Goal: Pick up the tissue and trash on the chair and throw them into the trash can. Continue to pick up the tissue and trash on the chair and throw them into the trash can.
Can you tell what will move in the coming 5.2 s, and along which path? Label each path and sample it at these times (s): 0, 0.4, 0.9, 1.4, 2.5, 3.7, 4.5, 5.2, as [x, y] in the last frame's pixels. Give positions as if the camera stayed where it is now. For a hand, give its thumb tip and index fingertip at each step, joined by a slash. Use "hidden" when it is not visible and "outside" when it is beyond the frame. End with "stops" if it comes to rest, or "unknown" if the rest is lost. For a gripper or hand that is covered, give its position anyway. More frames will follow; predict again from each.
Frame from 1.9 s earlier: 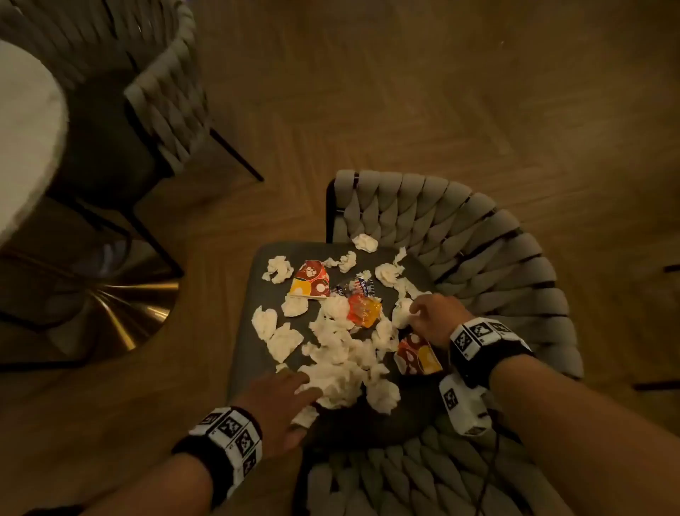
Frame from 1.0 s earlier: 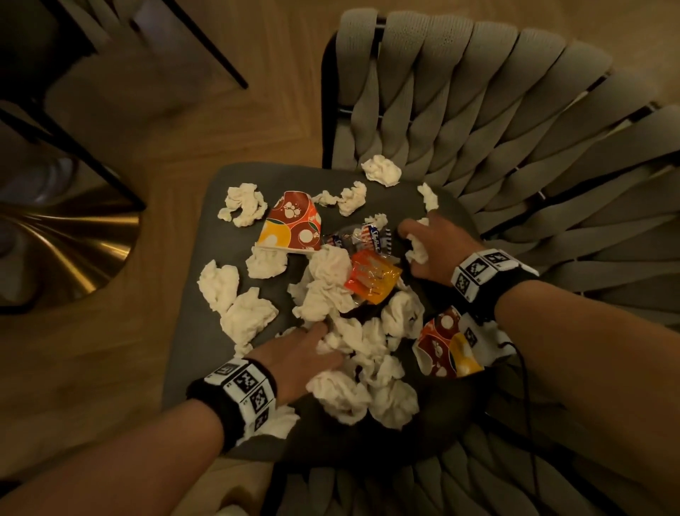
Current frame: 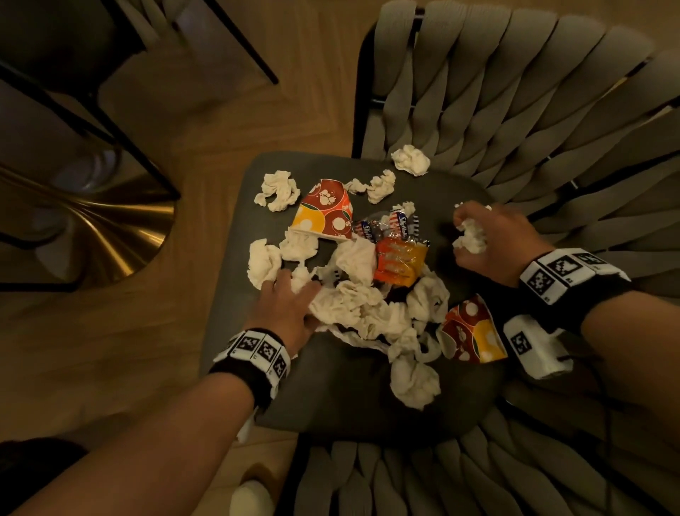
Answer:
large bunch of white tissues: [335, 303] [335, 306] hidden hidden outside outside hidden hidden
small bunch of white tissues: [471, 235] [514, 245] [627, 289] hidden outside hidden hidden hidden
crumpled white tissue: hidden hidden hidden hidden hidden [237, 375] [237, 375] [265, 373]
right hand: [453, 256]/[456, 223] [486, 267]/[496, 235] [515, 328]/[556, 242] unknown

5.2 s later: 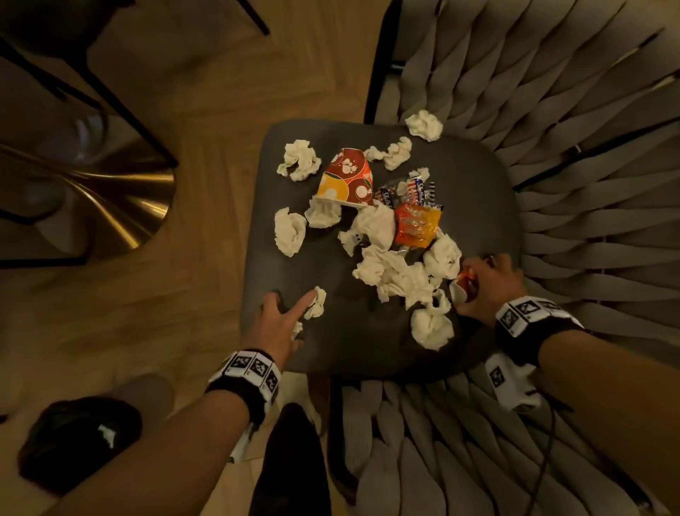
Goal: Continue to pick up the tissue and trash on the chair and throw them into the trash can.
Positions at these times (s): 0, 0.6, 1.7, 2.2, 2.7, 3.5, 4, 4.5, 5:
crushed red and yellow paper cup: [466, 283] [413, 257] [499, 231] [401, 223] [452, 217] [646, 210] hidden hidden hidden
crushed red and yellow paper cup: [345, 179] [345, 179] [361, 164] [369, 213] [375, 229] [29, 436] hidden hidden hidden
orange plastic wrapper: [416, 226] [416, 226] [416, 226] [423, 223] [430, 220] [374, 213] stops
clear printed plastic wrapper: hidden hidden [384, 246] [379, 197] [412, 221] [136, 391] hidden hidden hidden
long bunch of white tissues: [404, 275] [382, 272] [444, 253] [411, 270] [436, 268] [524, 285] hidden hidden hidden
small white tissue scrap: [316, 303] [321, 250] hidden hidden hidden hidden hidden hidden hidden
left hand: [298, 342]/[312, 294] [318, 257]/[327, 240] [367, 192]/[383, 159] [383, 248]/[386, 216] [389, 242]/[397, 225] [150, 403]/[89, 388] unknown
right hand: [454, 310]/[465, 267] [384, 303]/[397, 243] [476, 267]/[479, 205] [410, 250]/[383, 187] [443, 247]/[441, 198] [573, 286]/[587, 194] unknown

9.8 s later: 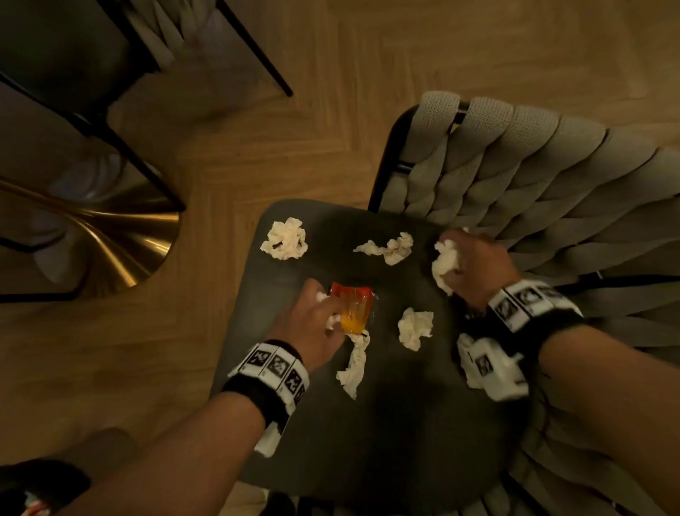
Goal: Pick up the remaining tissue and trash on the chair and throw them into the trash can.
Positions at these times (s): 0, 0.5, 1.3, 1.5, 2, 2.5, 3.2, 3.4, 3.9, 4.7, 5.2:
dark printed candy wrapper: hidden hidden hidden hidden hidden [420, 428] outside outside outside outside [34, 513]
crumpled white tissue: [285, 238] [297, 240] [362, 324] [345, 338] [291, 347] [44, 483] outside outside outside hidden hidden
twisted white tissue: [389, 249] [389, 249] [389, 249] [389, 249] [369, 232] [336, 344] outside outside outside hidden hidden
crumpled white tissue: [443, 270] [388, 344] [444, 361] [418, 331] [374, 269] [357, 368] outside outside outside outside outside
crumpled white tissue: [414, 328] [394, 310] [465, 326] [434, 282] [370, 227] [352, 304] outside outside outside outside [1, 506]
white tissue strip: [354, 367] [354, 367] [370, 364] [360, 381] [315, 388] outside outside outside outside hidden hidden
left hand: [342, 329]/[342, 313] [310, 269]/[308, 243] [360, 349]/[371, 320] [347, 363]/[357, 329] [298, 375]/[306, 339] [101, 499]/[61, 470] outside outside outside outside outside
right hand: [443, 272]/[439, 240] [393, 363]/[380, 321] [439, 376]/[443, 349] [410, 350]/[410, 314] [375, 278]/[367, 252] [339, 412]/[333, 358] outside outside outside outside outside

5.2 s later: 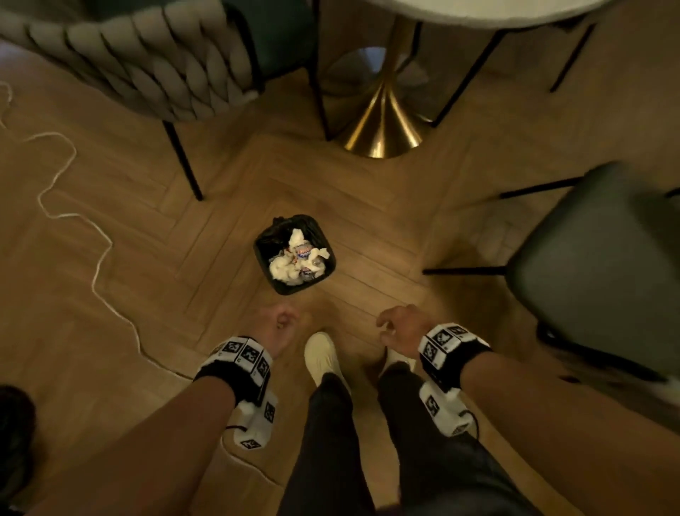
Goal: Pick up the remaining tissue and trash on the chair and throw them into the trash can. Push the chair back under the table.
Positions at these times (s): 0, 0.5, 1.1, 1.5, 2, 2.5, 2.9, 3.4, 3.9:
gray woven-back chair: [606, 277] [606, 277] [606, 277] [606, 277] [606, 277] [606, 277] [573, 303] [520, 273] [479, 220]
left hand: [296, 322]/[298, 320] [444, 371]/[450, 373] outside outside outside outside outside outside/[649, 435] [666, 346]/[576, 341]
right hand: [377, 337]/[375, 325] [609, 461]/[590, 440] outside outside outside outside outside outside outside/[675, 291]

